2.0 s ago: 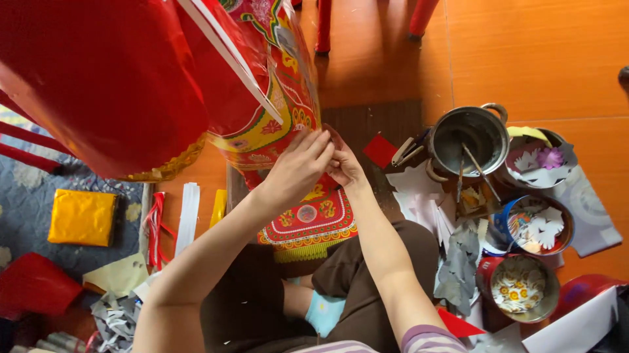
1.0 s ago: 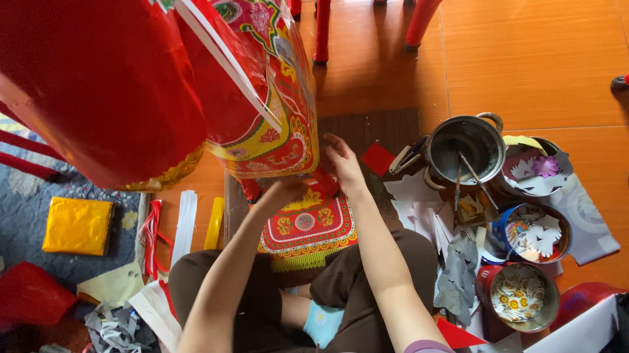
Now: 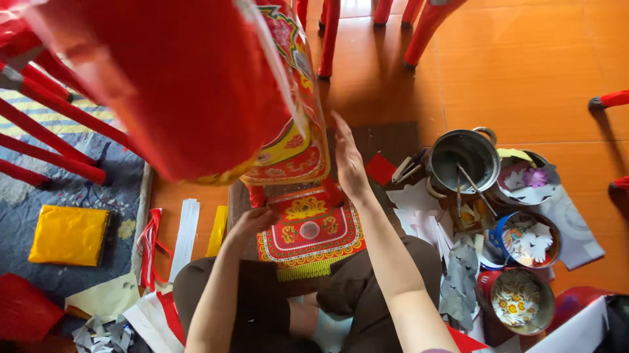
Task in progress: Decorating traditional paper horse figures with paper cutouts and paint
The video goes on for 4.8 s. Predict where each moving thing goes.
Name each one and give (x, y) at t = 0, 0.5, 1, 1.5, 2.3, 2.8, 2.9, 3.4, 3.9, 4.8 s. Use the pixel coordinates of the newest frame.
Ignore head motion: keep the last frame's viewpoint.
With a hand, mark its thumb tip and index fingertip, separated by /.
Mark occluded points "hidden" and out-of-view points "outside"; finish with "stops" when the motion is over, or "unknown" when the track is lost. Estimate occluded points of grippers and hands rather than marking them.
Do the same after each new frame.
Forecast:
decorated red paper horse: (236, 98) (266, 104) (292, 97) (292, 97) (292, 97) (292, 97) (292, 97) (264, 103) (250, 112) (225, 140)
left hand: (273, 207)/(270, 205) (258, 210)/(243, 185) (222, 185)/(223, 168) (239, 182)/(239, 163) (234, 196)/(229, 168) (252, 202)/(247, 185) (251, 209)/(251, 196) (253, 209)/(239, 192) (300, 218)/(291, 199) (298, 216)/(293, 203)
right hand: (341, 136)/(332, 112) (288, 179)/(297, 151) (296, 244)/(302, 231) (238, 272)/(235, 266) (210, 235)/(207, 204) (297, 280)/(304, 271) (316, 258)/(325, 248) (311, 215)/(326, 199) (267, 181)/(295, 119) (269, 172)/(274, 127)

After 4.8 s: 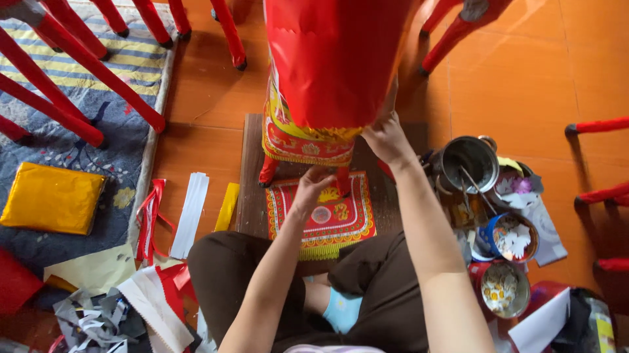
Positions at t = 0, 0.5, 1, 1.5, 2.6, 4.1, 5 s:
decorated red paper horse: (324, 83) (321, 94) (321, 94) (321, 94) (320, 55) (331, 49) (327, 57)
long thin glue brush: (465, 194) (465, 194) (466, 185) (470, 184) (435, 109) (546, 1) outside
left hand: (335, 179)/(329, 167) (261, 242)/(263, 232) (245, 253)/(248, 261) (251, 247)/(252, 255) (304, 113)/(290, 61) (318, 103)/(307, 49) (313, 108)/(311, 73)
right hand: (345, 123)/(358, 82) (371, 227)/(371, 218) (440, 194)/(450, 190) (472, 199)/(470, 196) (451, 144)/(448, 129) outside (542, 6)/outside

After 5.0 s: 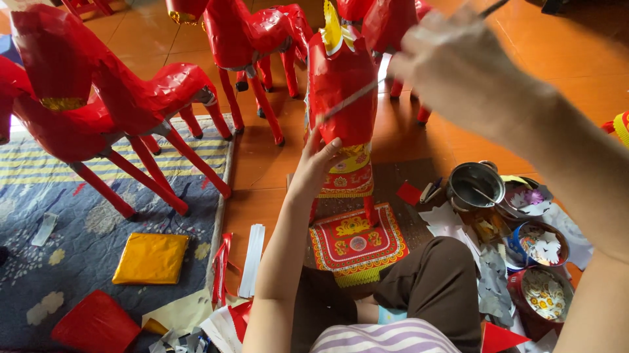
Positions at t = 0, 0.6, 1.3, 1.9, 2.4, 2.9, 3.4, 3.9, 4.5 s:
long thin glue brush: (408, 67) (389, 61) (473, 114) (485, 137) (402, 169) (380, 170) (358, 188) (376, 176) (386, 134)
left hand: (338, 140)/(333, 124) (342, 152)/(341, 125) (339, 163)/(345, 145) (344, 163)/(345, 143) (344, 153)/(327, 126) (312, 138)/(316, 122) (301, 134)/(318, 121) (299, 137)/(321, 124) (306, 131)/(332, 118)
right hand: (423, 73)/(416, 71) (406, 56)/(409, 57) (447, 112)/(442, 131) (505, 137)/(482, 132) (422, 178)/(411, 169) (391, 188)/(379, 180) (365, 213)/(359, 206) (379, 199)/(367, 192) (399, 156)/(392, 151)

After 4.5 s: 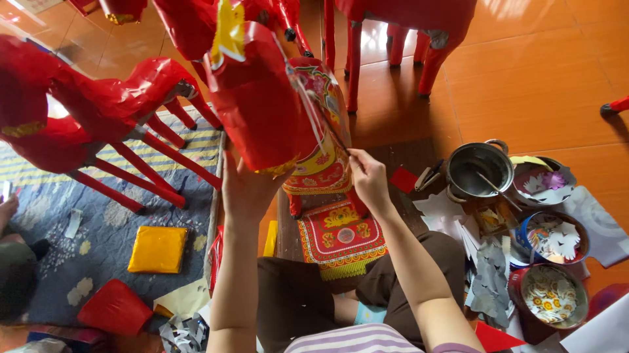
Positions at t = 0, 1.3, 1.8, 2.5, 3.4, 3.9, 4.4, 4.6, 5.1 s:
long thin glue brush: (336, 135) (490, 178) (466, 148) (171, 51) (182, 78) (161, 55) (418, 166) (480, 192) (457, 187)
left hand: (225, 151)/(255, 132) (280, 244)/(280, 240) (280, 243)/(275, 230) (298, 219)/(300, 212) (292, 218)/(297, 211) (291, 217)/(296, 211) (292, 224)/(291, 226) (285, 227)/(287, 222) (286, 240)/(289, 237)
right hand: (352, 160)/(345, 154) (484, 190)/(481, 189) (468, 170)/(464, 162) (185, 112)/(193, 110) (192, 117)/(192, 117) (175, 103)/(173, 96) (485, 107)/(484, 116) (479, 207)/(474, 199) (453, 205)/(467, 192)

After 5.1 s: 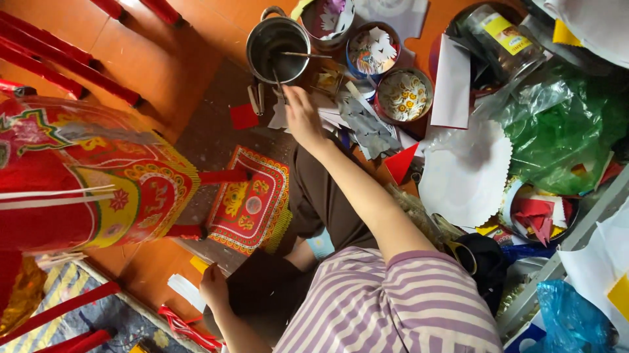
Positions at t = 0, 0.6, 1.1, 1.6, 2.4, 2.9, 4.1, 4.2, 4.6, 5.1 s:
blue paper strip: hidden (363, 82) (255, 192) (209, 312) (131, 328) outside (5, 319) (8, 313) (34, 288) (27, 304)
left hand: (215, 267)/(216, 261) (217, 267)/(219, 262) (237, 233)/(226, 217) (236, 202)/(238, 200) (101, 318)/(95, 311) outside outside outside outside outside
right hand: (289, 105)/(284, 85) (371, 86)/(372, 67) (268, 176)/(258, 169) outside (211, 259)/(192, 255) (142, 153)/(128, 148) (67, 120)/(64, 116) (63, 123)/(62, 118) (31, 139)/(30, 135) outside/(1, 189)

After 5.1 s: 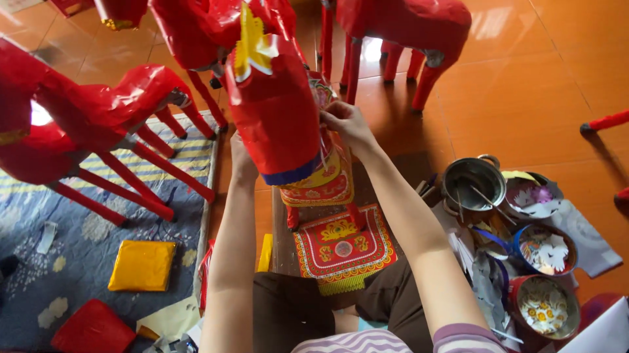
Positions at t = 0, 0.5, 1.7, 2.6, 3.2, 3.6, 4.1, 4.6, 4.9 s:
blue paper strip: (293, 176) (293, 179) (288, 182) (275, 181) (193, 182) stops
left hand: (271, 125)/(270, 124) (261, 120)/(263, 121) (263, 122)/(268, 127) (251, 163)/(254, 149) (242, 149)/(249, 132) (211, 179)/(216, 168) (228, 264)/(230, 263) (244, 247)/(237, 244) (236, 248)/(234, 248)
right hand: (315, 112)/(318, 113) (321, 128)/(316, 119) (313, 139)/(311, 144) (309, 147)/(297, 126) (307, 143)/(303, 123) (352, 173)/(341, 151) (404, 266)/(388, 257) (393, 256)/(382, 249) (396, 257)/(384, 250)

